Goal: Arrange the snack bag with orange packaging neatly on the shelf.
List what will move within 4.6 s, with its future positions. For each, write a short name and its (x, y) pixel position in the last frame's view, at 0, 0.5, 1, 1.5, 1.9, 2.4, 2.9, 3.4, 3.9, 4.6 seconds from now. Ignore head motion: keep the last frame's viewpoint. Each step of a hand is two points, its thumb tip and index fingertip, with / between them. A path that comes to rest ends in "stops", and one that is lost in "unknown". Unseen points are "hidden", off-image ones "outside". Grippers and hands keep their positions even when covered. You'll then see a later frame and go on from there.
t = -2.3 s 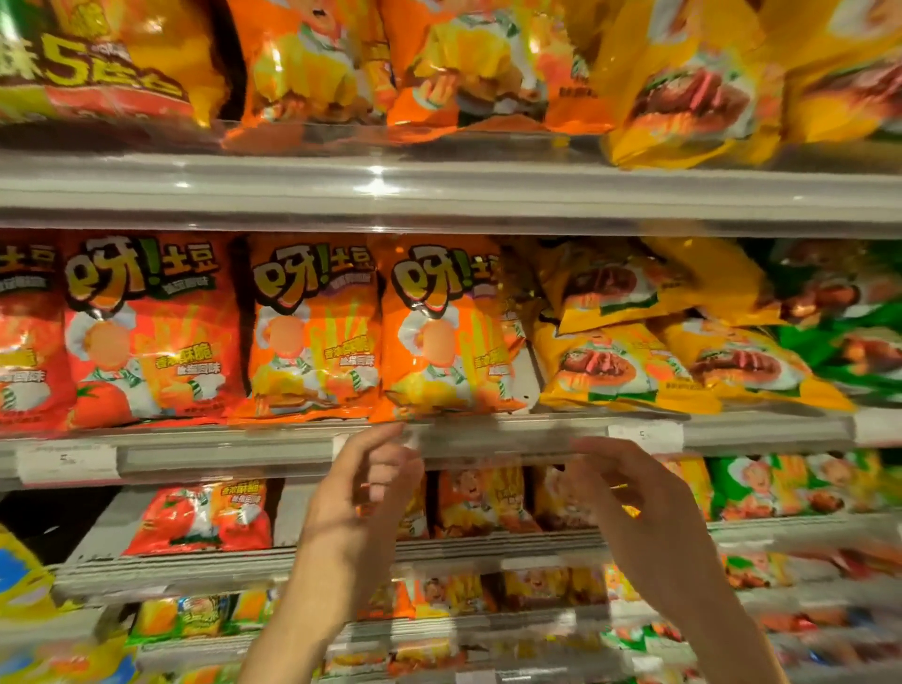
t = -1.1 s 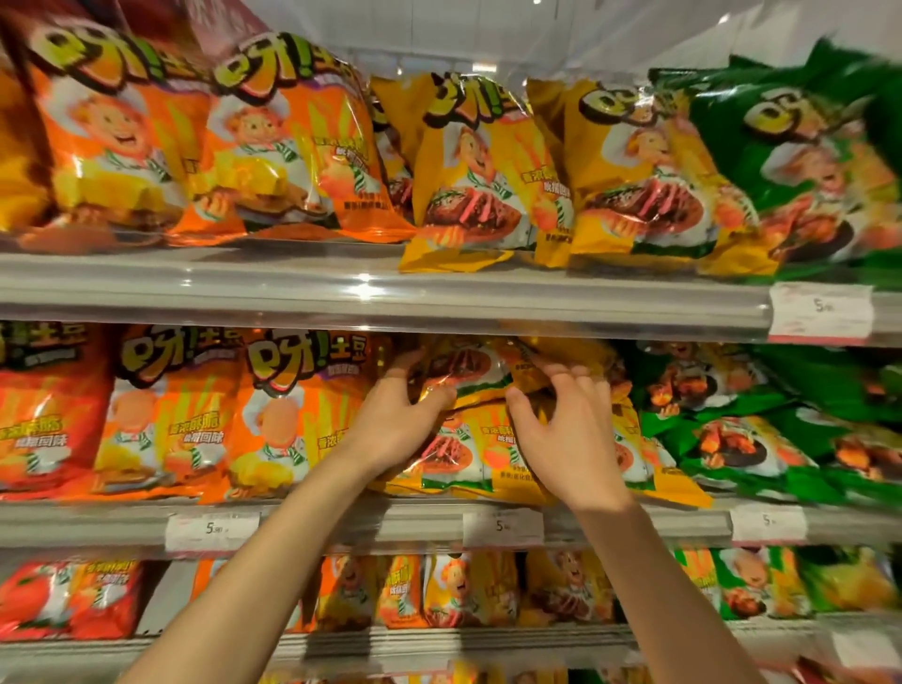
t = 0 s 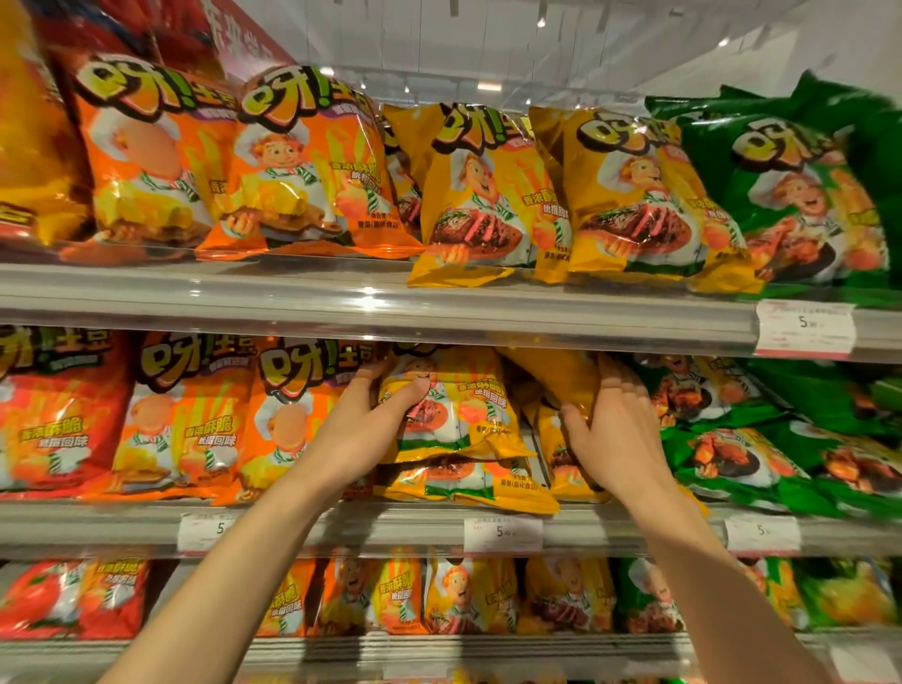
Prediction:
yellow-orange snack bag: (451, 403) (452, 405) (453, 404) (450, 404) (453, 404) (461, 414) (443, 450) (326, 449) (283, 451) (287, 449)
yellow-orange snack bag: (465, 482) (465, 482) (465, 482) (465, 482) (465, 482) (465, 482) (463, 466) (462, 452) (461, 432) (456, 403)
yellow-orange snack bag: (564, 381) (551, 397) (556, 390) (557, 397) (580, 395) (581, 395) (592, 400) stops
left hand: (422, 375)/(394, 353) (421, 377)/(393, 358) (420, 380)/(393, 360) (422, 378)/(392, 357) (423, 377)/(395, 355) (434, 391)/(404, 354) (414, 404)/(368, 365) (291, 395)/(267, 373) (244, 399)/(229, 368) (251, 401)/(233, 369)
right hand: (571, 409)/(605, 392) (566, 391)/(582, 375) (535, 392)/(590, 368) (543, 405)/(582, 369) (572, 399)/(610, 387) (582, 398)/(598, 376) (492, 409)/(516, 377) (432, 389)/(476, 372) (437, 407)/(488, 383) (426, 410)/(492, 369)

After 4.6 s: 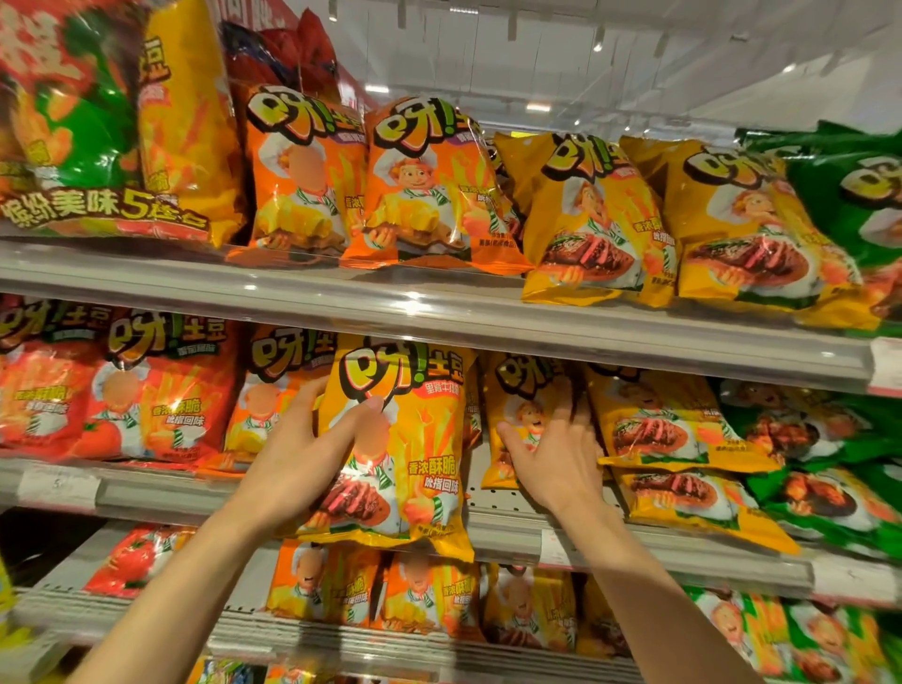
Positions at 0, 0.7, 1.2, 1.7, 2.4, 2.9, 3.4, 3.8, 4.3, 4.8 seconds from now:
yellow-orange snack bag: (395, 444) (415, 450) (516, 421) (535, 430) stops
yellow-orange snack bag: (669, 419) (669, 419) (669, 419) (669, 419) (669, 419) (669, 419) (669, 419) (677, 423) (714, 456) (696, 485)
left hand: (371, 397)/(344, 367) (392, 410)/(368, 383) (505, 391)/(462, 384) (516, 400)/(475, 386) (472, 465)/(466, 435) (518, 512)/(508, 498) (673, 459)/(630, 440) (686, 415)/(621, 388) (723, 458)/(656, 397) (694, 409)/(601, 368)
right hand: (505, 420)/(569, 386) (525, 398)/(533, 388) (545, 379)/(574, 365) (556, 406)/(589, 396) (591, 470)/(586, 459) (682, 530)/(667, 533) (817, 478)/(806, 489) (745, 418)/(738, 400) (767, 413)/(763, 394) (745, 461)/(776, 414)

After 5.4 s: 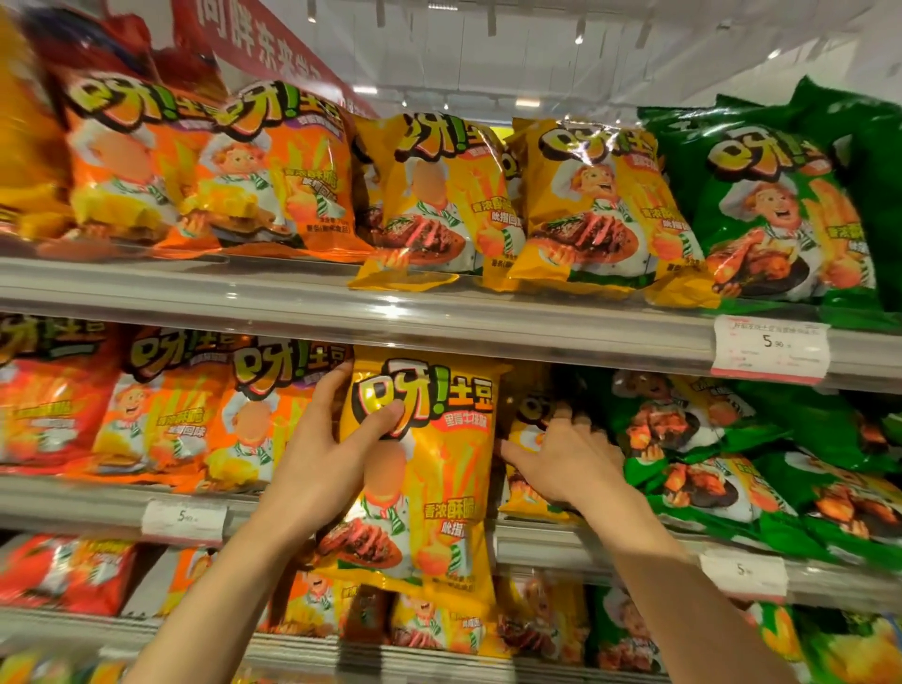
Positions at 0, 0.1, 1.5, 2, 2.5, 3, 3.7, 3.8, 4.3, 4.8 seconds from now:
yellow-orange snack bag: (416, 472) (407, 472) (386, 459) (392, 460) (383, 456) (388, 460) (423, 472) (446, 473) (555, 446) (538, 438)
yellow-orange snack bag: (533, 458) (540, 452) (516, 430) (545, 429) (514, 420) (528, 421) (532, 421) (543, 422) hidden hidden
left hand: (394, 404)/(352, 350) (384, 404)/(344, 353) (357, 389)/(309, 343) (362, 393)/(318, 347) (356, 388)/(313, 348) (361, 393)/(317, 348) (402, 413)/(357, 362) (430, 416)/(380, 366) (539, 387)/(501, 394) (438, 430)/(416, 392)
right hand: (499, 435)/(560, 403) (507, 440)/(562, 406) (536, 390)/(564, 366) (584, 379)/(592, 357) (547, 377)/(561, 357) (504, 415)/(565, 393) (548, 407)/(576, 374) (566, 405)/(583, 373) (572, 396)/(611, 381) (541, 419)/(580, 384)

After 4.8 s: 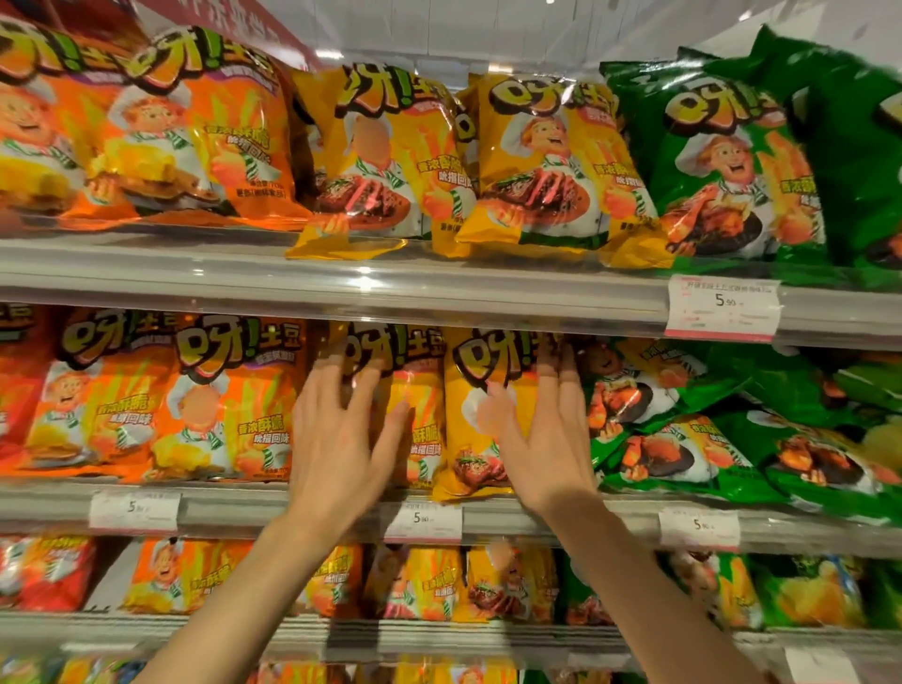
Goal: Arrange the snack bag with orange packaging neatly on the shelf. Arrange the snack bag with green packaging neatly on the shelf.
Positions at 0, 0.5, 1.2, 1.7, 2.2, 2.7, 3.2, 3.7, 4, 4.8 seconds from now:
green snack bag: (768, 374) (768, 374) (768, 374) (768, 374) (768, 374) (744, 375) (731, 373) (758, 387) (754, 392) (785, 390)
left hand: (397, 406)/(374, 368) (405, 421)/(382, 367) (378, 531)/(394, 512) (552, 529)/(555, 515) (612, 477)/(606, 462) (641, 427)/(625, 390) (685, 437)/(631, 357) (695, 439)/(629, 362) stops
right hand: (500, 389)/(541, 353) (477, 400)/(527, 358) (548, 556)/(535, 554) (698, 529)/(685, 524) (770, 485)/(743, 477) (788, 405)/(789, 386) (767, 405)/(804, 365) (791, 419)/(790, 365) (792, 426)/(775, 370) (768, 407)/(810, 370)

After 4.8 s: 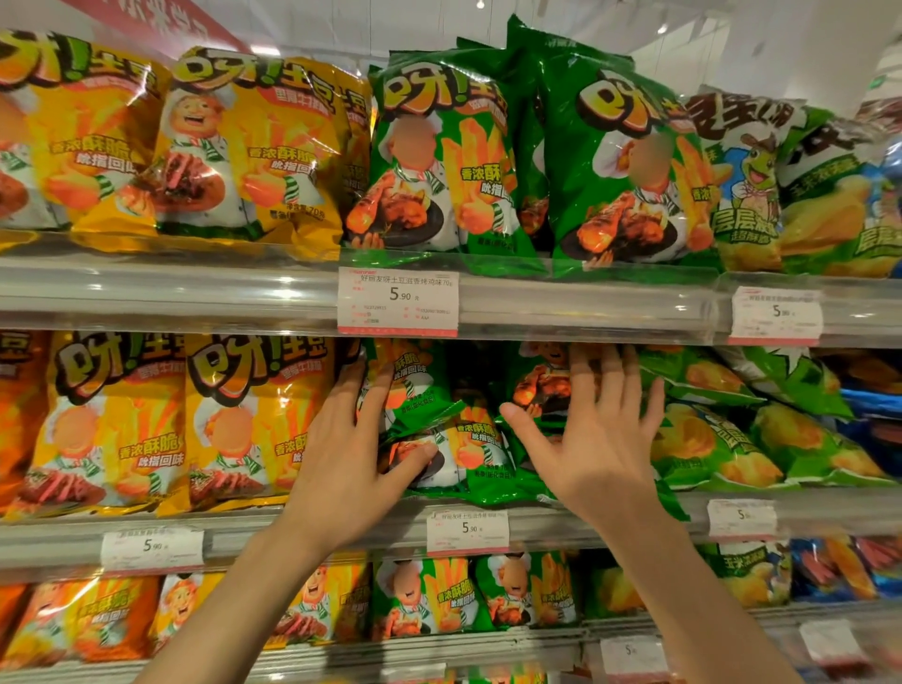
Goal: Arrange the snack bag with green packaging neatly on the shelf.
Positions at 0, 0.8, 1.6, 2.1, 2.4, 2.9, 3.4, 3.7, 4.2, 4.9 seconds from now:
green snack bag: (409, 388) (412, 388) (414, 391) (418, 411) (408, 448) (310, 458) (261, 459) (259, 459) (261, 458) (273, 461)
green snack bag: (458, 454) (458, 454) (458, 454) (458, 454) (453, 447) (444, 435) (439, 427) (417, 400) stops
green snack bag: (550, 384) (577, 382) (595, 383) stops
left hand: (431, 443)/(387, 366) (431, 440)/(388, 363) (404, 438)/(395, 368) (365, 379)/(349, 349) (394, 382)/(358, 359) (289, 417)/(243, 360) (235, 419)/(188, 354) (231, 416)/(182, 353) (235, 417)/(186, 354) (253, 418)/(197, 351)
right hand: (512, 403)/(576, 363) (547, 422)/(572, 376) (424, 348)/(460, 347) (464, 378)/(497, 357) (451, 458)/(480, 406) (416, 402)/(457, 378) (424, 404)/(471, 393) (410, 391)/(452, 350) (408, 401)/(440, 415) (427, 372)/(467, 361)

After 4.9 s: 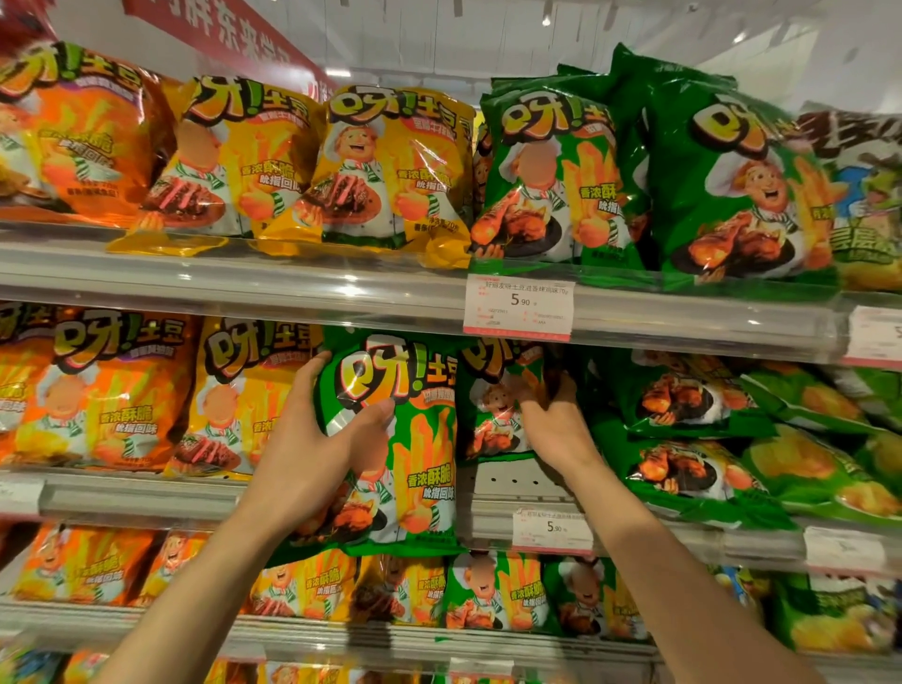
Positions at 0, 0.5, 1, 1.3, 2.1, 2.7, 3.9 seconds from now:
green snack bag: (388, 444) (505, 424) (512, 416) stops
green snack bag: (684, 395) (684, 395) (684, 395) (684, 395) (684, 395) (684, 395) (683, 423)
left hand: (383, 403)/(329, 343) (502, 382)/(447, 339) (498, 374)/(455, 347) (492, 389)/(459, 361) (452, 449)/(449, 415) (503, 491)/(513, 479) (643, 415)/(625, 393)
right hand: (515, 376)/(549, 368) (537, 368)/(549, 370) (530, 374)/(556, 366) (529, 384)/(557, 369) (531, 472)/(559, 427) (705, 518)/(671, 506) (742, 361)/(709, 397)

